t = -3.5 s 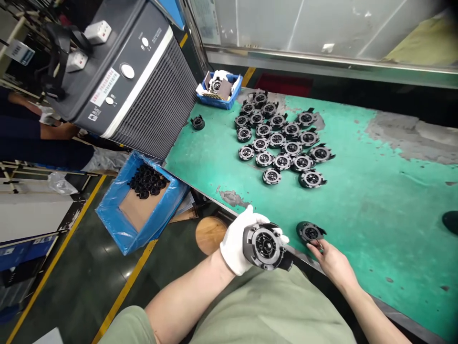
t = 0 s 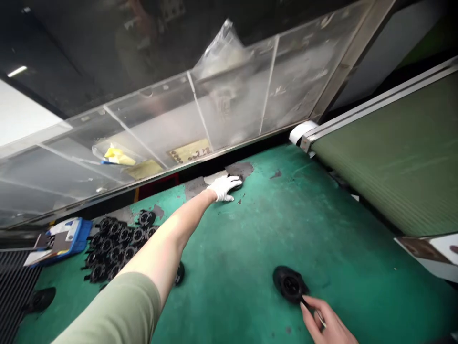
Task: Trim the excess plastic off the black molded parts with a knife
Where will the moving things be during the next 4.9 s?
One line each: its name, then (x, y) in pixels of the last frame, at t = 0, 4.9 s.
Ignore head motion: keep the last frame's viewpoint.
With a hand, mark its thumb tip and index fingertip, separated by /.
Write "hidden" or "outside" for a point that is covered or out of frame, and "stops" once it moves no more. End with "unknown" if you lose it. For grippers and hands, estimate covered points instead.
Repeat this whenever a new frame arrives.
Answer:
black round molded part: (235, 183) (236, 173)
left hand: (239, 195)/(241, 181) (85, 341)/outside

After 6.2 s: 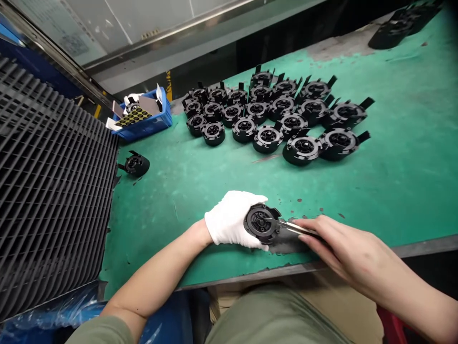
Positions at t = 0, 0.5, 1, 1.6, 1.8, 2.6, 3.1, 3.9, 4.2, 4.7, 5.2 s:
metal trimming knife: (297, 228) (279, 223) (299, 225) (309, 213) (312, 214) (283, 225) (284, 225) (285, 214) (286, 218) stops
black round molded part: (262, 223) (265, 223) (265, 221) (269, 222) (266, 223) (267, 223) (267, 224) (267, 229) stops
left hand: (276, 255)/(263, 218) (281, 254)/(266, 222) (279, 260)/(264, 214) (260, 239)/(272, 197) (255, 227)/(268, 196) (278, 259)/(270, 199) (280, 258)/(270, 200) (252, 243)/(277, 202) (278, 270)/(276, 199) (280, 273)/(279, 206) (281, 274)/(280, 215)
right hand: (302, 238)/(292, 228) (297, 232)/(283, 219) (314, 238)/(300, 221) (315, 223)/(305, 213) (320, 225)/(310, 214) (299, 234)/(290, 227) (298, 235)/(289, 228) (302, 216)/(293, 211) (304, 220)/(293, 215) (304, 222)/(293, 218) (303, 224)/(291, 220)

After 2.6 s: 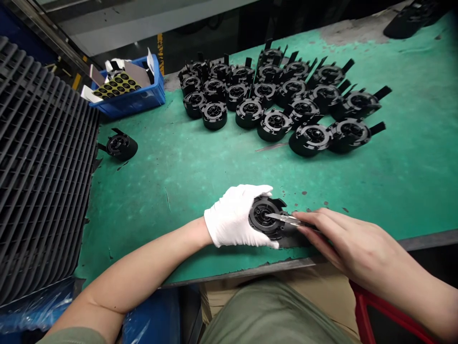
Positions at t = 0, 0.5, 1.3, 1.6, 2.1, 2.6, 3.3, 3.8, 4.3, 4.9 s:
metal trimming knife: (286, 219) (287, 219) (290, 207) (289, 212) (290, 213) (291, 214) (291, 216) (288, 211) (288, 211) (289, 216)
left hand: (278, 253)/(271, 191) (280, 252)/(272, 192) (252, 237)/(282, 194) (279, 265)/(278, 192) (282, 268)/(281, 198) (283, 270)/(281, 208) (282, 268)/(280, 204) (282, 267)/(277, 210) stops
right hand: (304, 229)/(294, 221) (303, 229)/(294, 222) (309, 209)/(299, 204) (309, 214)/(297, 209) (308, 216)/(296, 211) (307, 218)/(294, 214) (324, 222)/(291, 220) (315, 207)/(292, 210) (312, 201)/(292, 207) (309, 224)/(295, 217)

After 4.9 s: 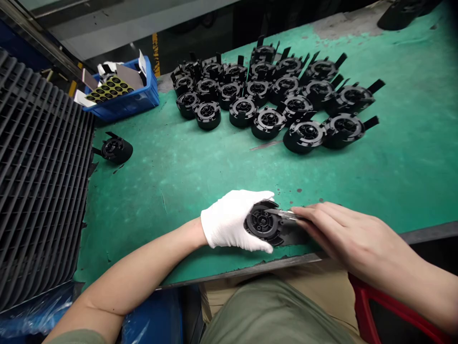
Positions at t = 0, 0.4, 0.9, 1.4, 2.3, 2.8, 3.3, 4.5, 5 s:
right hand: (304, 222)/(291, 215) (304, 228)/(289, 217) (315, 222)/(294, 217) (308, 225)/(296, 217) unknown

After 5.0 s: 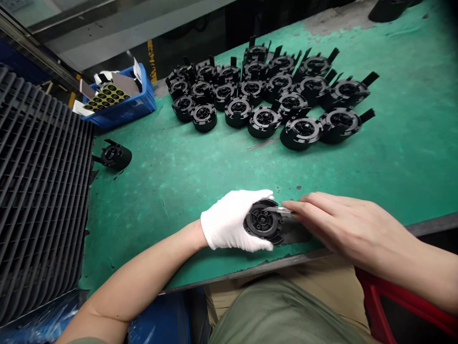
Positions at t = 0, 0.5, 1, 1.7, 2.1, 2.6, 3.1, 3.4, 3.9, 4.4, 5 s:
metal trimming knife: (281, 209) (279, 209) (278, 209) (280, 209) (283, 212) (285, 212) (295, 221) (286, 241) (289, 217) (286, 217) (285, 217)
black round molded part: (263, 220) (262, 220) (262, 220) (262, 220) (261, 220) (261, 220) (263, 223) (259, 207) (264, 214) stops
left hand: (276, 262)/(268, 214) (277, 260)/(268, 214) (281, 261)/(274, 210) (278, 261)/(268, 214) (281, 260)/(269, 214) (282, 258)/(268, 214) (267, 251)/(278, 199) (274, 237)/(264, 190) (271, 246)/(251, 210) (285, 246)/(270, 211) (285, 246)/(270, 209)
right hand: (313, 212)/(284, 206) (315, 207)/(283, 209) (319, 201)/(283, 207) (314, 205)/(286, 207) (314, 209)/(286, 211) (311, 211)/(286, 208) (310, 227)/(297, 218) (302, 243)/(286, 230) (306, 233)/(291, 210) (305, 231)/(289, 209) (311, 230)/(289, 210)

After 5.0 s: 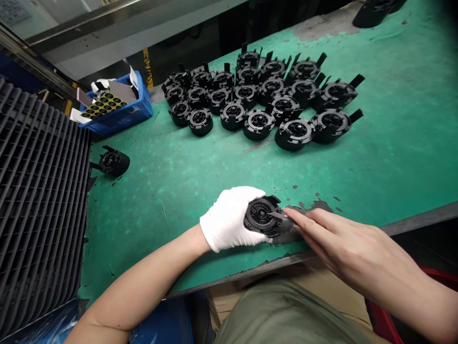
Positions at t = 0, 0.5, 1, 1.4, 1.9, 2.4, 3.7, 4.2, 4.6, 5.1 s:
metal trimming knife: (283, 216) (283, 216) (282, 215) (283, 215) (283, 215) (283, 217) (284, 215) (289, 214) (315, 197) (277, 221)
left hand: (284, 245)/(269, 209) (285, 247)/(269, 209) (283, 243)/(269, 210) (286, 244)/(269, 210) (283, 242)/(266, 212) (278, 238)/(268, 209) (279, 243)/(271, 207) (276, 242)/(269, 207) (266, 236)/(272, 198) (269, 247)/(276, 196)
right hand: (309, 228)/(286, 209) (307, 227)/(288, 209) (305, 226)/(287, 209) (316, 226)/(287, 209) (321, 229)/(288, 211) (327, 235)/(290, 213) (334, 225)/(286, 209) (318, 227)/(292, 210) (323, 203)/(304, 192) (305, 217)/(283, 218)

